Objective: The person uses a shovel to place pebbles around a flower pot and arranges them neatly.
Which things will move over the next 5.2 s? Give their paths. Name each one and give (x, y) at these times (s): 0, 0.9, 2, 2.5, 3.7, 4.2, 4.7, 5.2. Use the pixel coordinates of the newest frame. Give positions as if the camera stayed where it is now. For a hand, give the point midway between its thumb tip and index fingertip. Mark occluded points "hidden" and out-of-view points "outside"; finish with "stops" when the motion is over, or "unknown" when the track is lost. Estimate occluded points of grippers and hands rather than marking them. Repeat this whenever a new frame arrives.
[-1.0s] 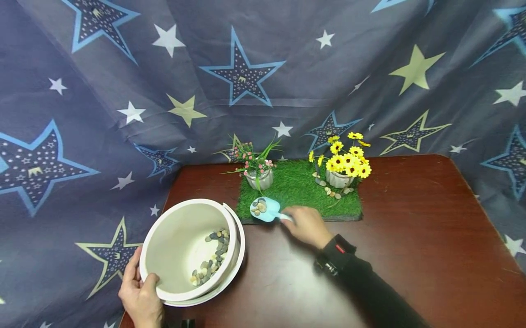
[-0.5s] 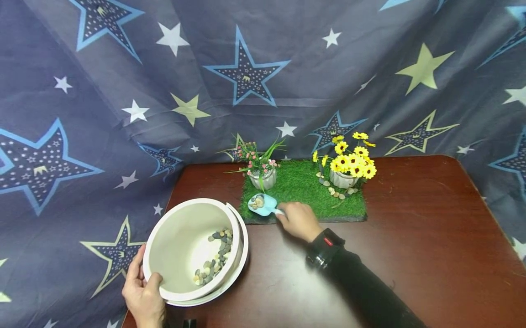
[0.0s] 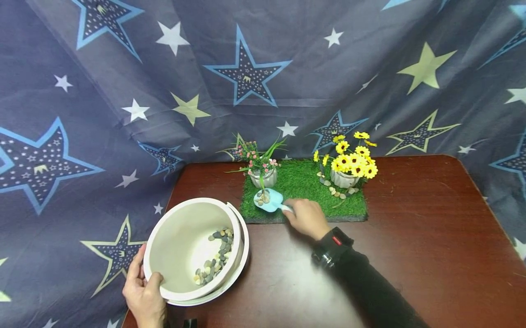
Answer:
light blue plastic shovel: (272, 201) (298, 172) (297, 170) stops
scoopful of pebbles: (262, 198) (292, 169) (290, 170) (289, 169) (286, 170) stops
right hand: (282, 208) (302, 181) (305, 181) (305, 181) (303, 182) (307, 180) (304, 180) (303, 177)

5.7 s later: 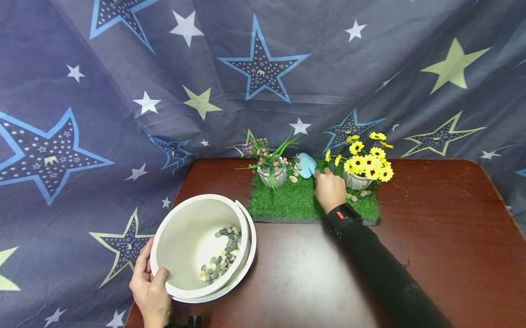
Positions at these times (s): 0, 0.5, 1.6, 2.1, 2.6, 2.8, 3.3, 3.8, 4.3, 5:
light blue plastic shovel: (307, 167) (309, 166) (310, 170) (313, 169) (311, 166) (311, 166) (314, 173) (306, 181) stops
right hand: (315, 176) (316, 174) (317, 177) (318, 176) (316, 174) (317, 175) (321, 181) (316, 190) (317, 183) (318, 180)

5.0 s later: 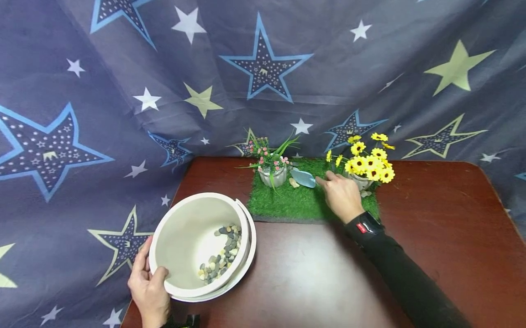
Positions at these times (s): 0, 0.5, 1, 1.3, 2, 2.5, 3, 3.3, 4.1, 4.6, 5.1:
light blue plastic shovel: (305, 179) (310, 165) (307, 171) (311, 168) (305, 168) (306, 165) (311, 168) (308, 184) (308, 177) (290, 184) (294, 182)
right hand: (319, 180) (322, 172) (318, 179) (321, 178) (317, 177) (317, 176) (322, 178) (321, 193) (319, 185) (304, 179) (307, 178)

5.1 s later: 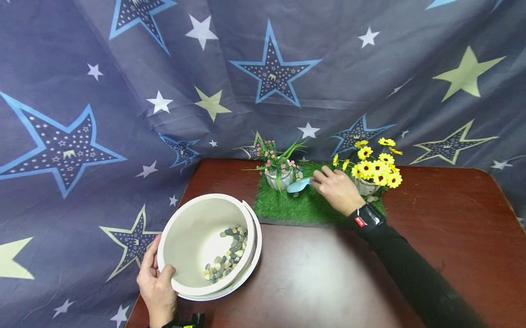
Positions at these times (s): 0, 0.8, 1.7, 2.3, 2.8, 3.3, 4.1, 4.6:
light blue plastic shovel: (300, 185) (301, 199) (303, 181) (271, 235) (272, 234) (278, 254) (264, 263) (265, 255)
white plastic bucket: (209, 247) (210, 247) (210, 246) (257, 254) (262, 260) (264, 262) (261, 257) (260, 256)
left hand: (164, 250) (164, 250) (165, 250) (215, 246) (246, 254) (249, 254) (241, 249) (233, 248)
right hand: (313, 181) (320, 193) (320, 185) (286, 229) (285, 234) (292, 252) (280, 258) (282, 249)

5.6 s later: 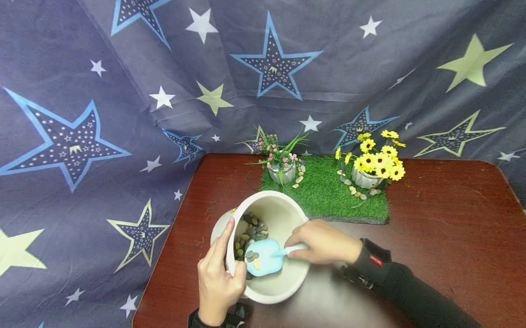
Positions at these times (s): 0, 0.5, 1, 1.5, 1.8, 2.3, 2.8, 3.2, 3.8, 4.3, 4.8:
light blue plastic shovel: (269, 256) (292, 227) (313, 202) (302, 200) (297, 198) (295, 196) (292, 199) (289, 196) (292, 194) (290, 198) (285, 200)
white plastic bucket: (262, 247) (246, 243) (212, 237) stops
scoopful of pebbles: (253, 259) (273, 226) (301, 198) (292, 195) (290, 194) (288, 191) stops
left hand: (233, 241) (202, 239) (169, 240) stops
right hand: (286, 255) (308, 227) (325, 206) (311, 208) (308, 207) (308, 203) (304, 207) (300, 206) (300, 205) (300, 209) (296, 207)

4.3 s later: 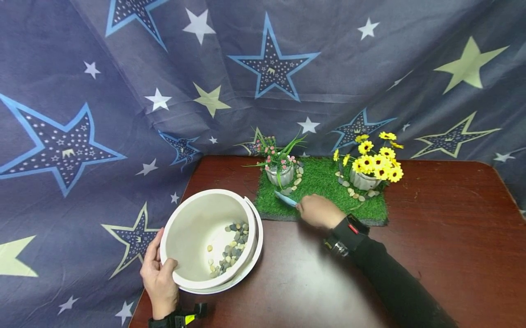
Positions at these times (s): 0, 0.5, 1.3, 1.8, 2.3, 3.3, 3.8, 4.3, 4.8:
light blue plastic shovel: (288, 200) (284, 202) (279, 199) (280, 196) (283, 197) (259, 229) (265, 252) (264, 262) (273, 246)
white plastic bucket: (211, 241) (211, 240) (212, 240) (211, 241) (212, 241) (261, 261) (260, 261) stops
scoopful of pebbles: hidden hidden hidden hidden hidden hidden hidden (250, 267) (261, 254)
left hand: (167, 244) (166, 244) (167, 244) (167, 245) (166, 246) (227, 260) (225, 259) (223, 257) (217, 257)
right hand: (299, 211) (295, 210) (289, 209) (292, 206) (293, 208) (272, 230) (279, 250) (284, 262) (290, 248)

